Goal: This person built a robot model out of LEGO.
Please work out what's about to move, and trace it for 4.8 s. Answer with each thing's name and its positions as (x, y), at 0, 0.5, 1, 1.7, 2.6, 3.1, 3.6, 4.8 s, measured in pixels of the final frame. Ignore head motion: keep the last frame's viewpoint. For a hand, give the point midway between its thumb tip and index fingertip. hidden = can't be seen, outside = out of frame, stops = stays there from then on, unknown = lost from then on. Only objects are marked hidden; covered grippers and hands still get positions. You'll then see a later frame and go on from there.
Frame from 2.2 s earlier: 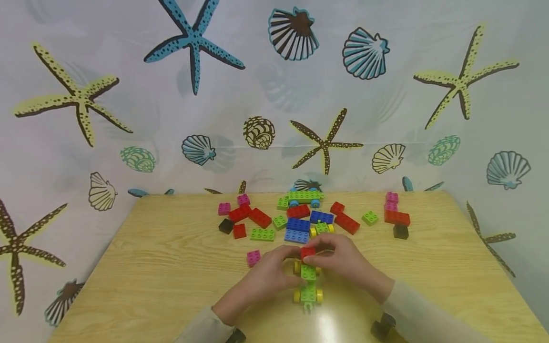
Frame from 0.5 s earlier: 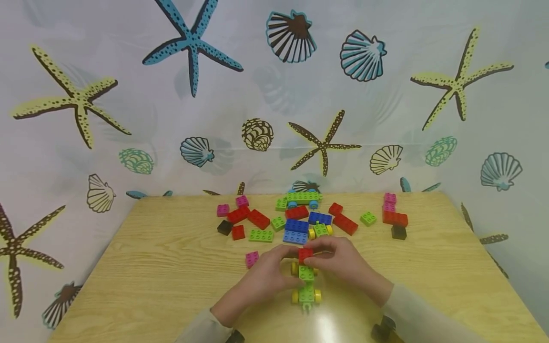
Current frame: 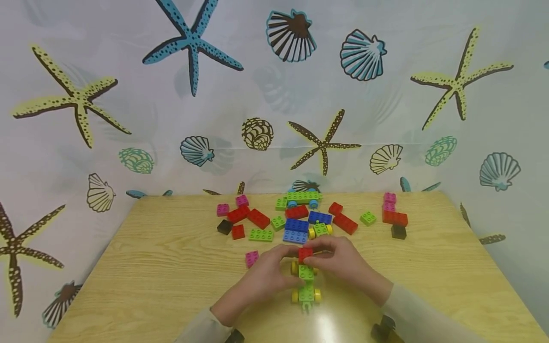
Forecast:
green yellow-wheeled LEGO car with stacked bricks: (306, 283) (301, 279) (290, 274) (280, 266) (273, 257) (271, 254) hidden (272, 246)
small red square LEGO brick: (305, 254) (300, 254) (289, 248) (280, 241) (272, 231) (272, 230) hidden (272, 230)
green LEGO car base with yellow wheels: (320, 231) (320, 231) (324, 242) (324, 242) (323, 244) (322, 248) (322, 248) (325, 256)
left hand: (288, 255) (283, 253) (273, 248) (264, 242) (257, 233) (257, 229) (291, 231) (302, 249)
right hand: (286, 244) (297, 238) (306, 229) (307, 229) (306, 234) (304, 237) (304, 237) (306, 244)

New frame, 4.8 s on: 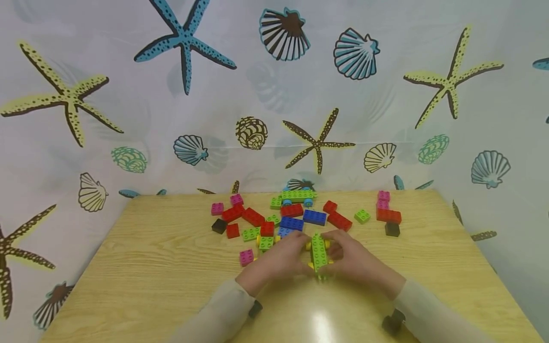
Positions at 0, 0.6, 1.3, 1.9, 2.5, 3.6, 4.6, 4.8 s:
right hand: (300, 243) (300, 243) (298, 245) (299, 246) (300, 246) (358, 195) (357, 201) (358, 200)

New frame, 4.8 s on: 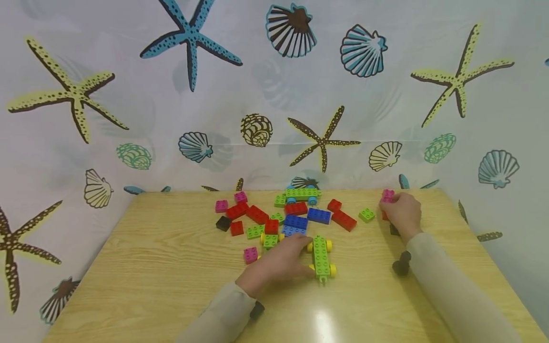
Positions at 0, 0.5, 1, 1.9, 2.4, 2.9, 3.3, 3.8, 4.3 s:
pink square LEGO brick: (386, 200) (383, 199) (367, 211) (328, 238) (322, 244) stops
right hand: (362, 199) (358, 195) (342, 206) (306, 230) (300, 236) stops

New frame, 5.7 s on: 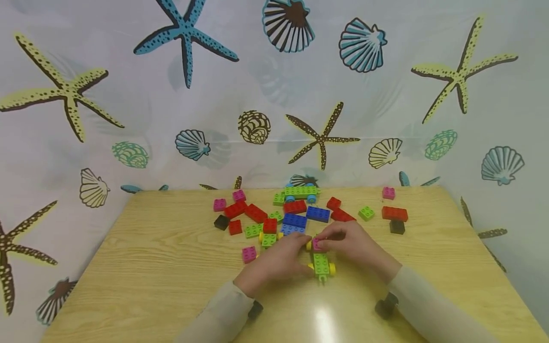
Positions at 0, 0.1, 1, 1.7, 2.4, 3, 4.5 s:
green LEGO car base with yellow wheels: (320, 258) (320, 258) (318, 271) (317, 278) (315, 281) (314, 281) (323, 265)
pink square LEGO brick: (318, 244) (318, 244) (317, 257) (316, 263) (314, 265) (314, 265) (321, 251)
flat green rectangular LEGO plate: (253, 231) (253, 231) (253, 231) (253, 231) (255, 230) (257, 226) (326, 234)
left hand: (296, 247) (296, 247) (293, 259) (292, 264) (290, 267) (289, 267) (299, 252)
right hand: (298, 235) (297, 235) (280, 211) (249, 214) (251, 219) (249, 217) (309, 228)

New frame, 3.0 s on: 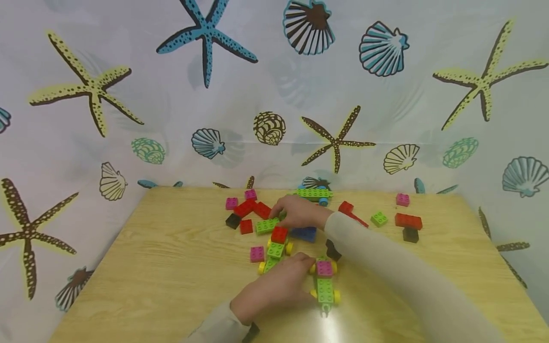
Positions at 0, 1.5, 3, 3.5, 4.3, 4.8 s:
green LEGO car base with yellow wheels: (324, 285) (333, 269) stops
pink square LEGO brick: (324, 269) (331, 255) hidden hidden hidden hidden
flat green rectangular LEGO plate: (268, 226) (337, 238) (334, 247) (335, 250) stops
left hand: (299, 268) (309, 254) (311, 243) (313, 242) (308, 255) (308, 255)
right hand: (260, 217) (320, 231) (316, 241) (315, 237) (313, 242) (313, 242)

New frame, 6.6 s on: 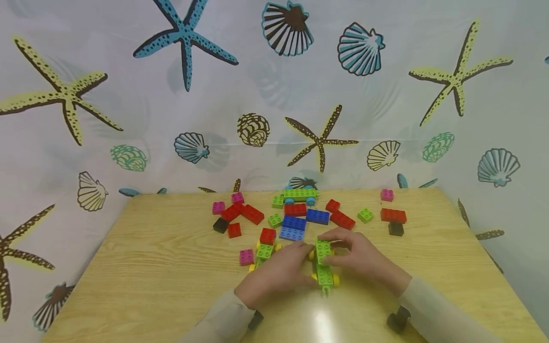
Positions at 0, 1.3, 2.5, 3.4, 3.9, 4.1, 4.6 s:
right hand: (302, 239) (326, 219) (311, 198) (311, 198) (312, 196) (311, 195) (311, 202)

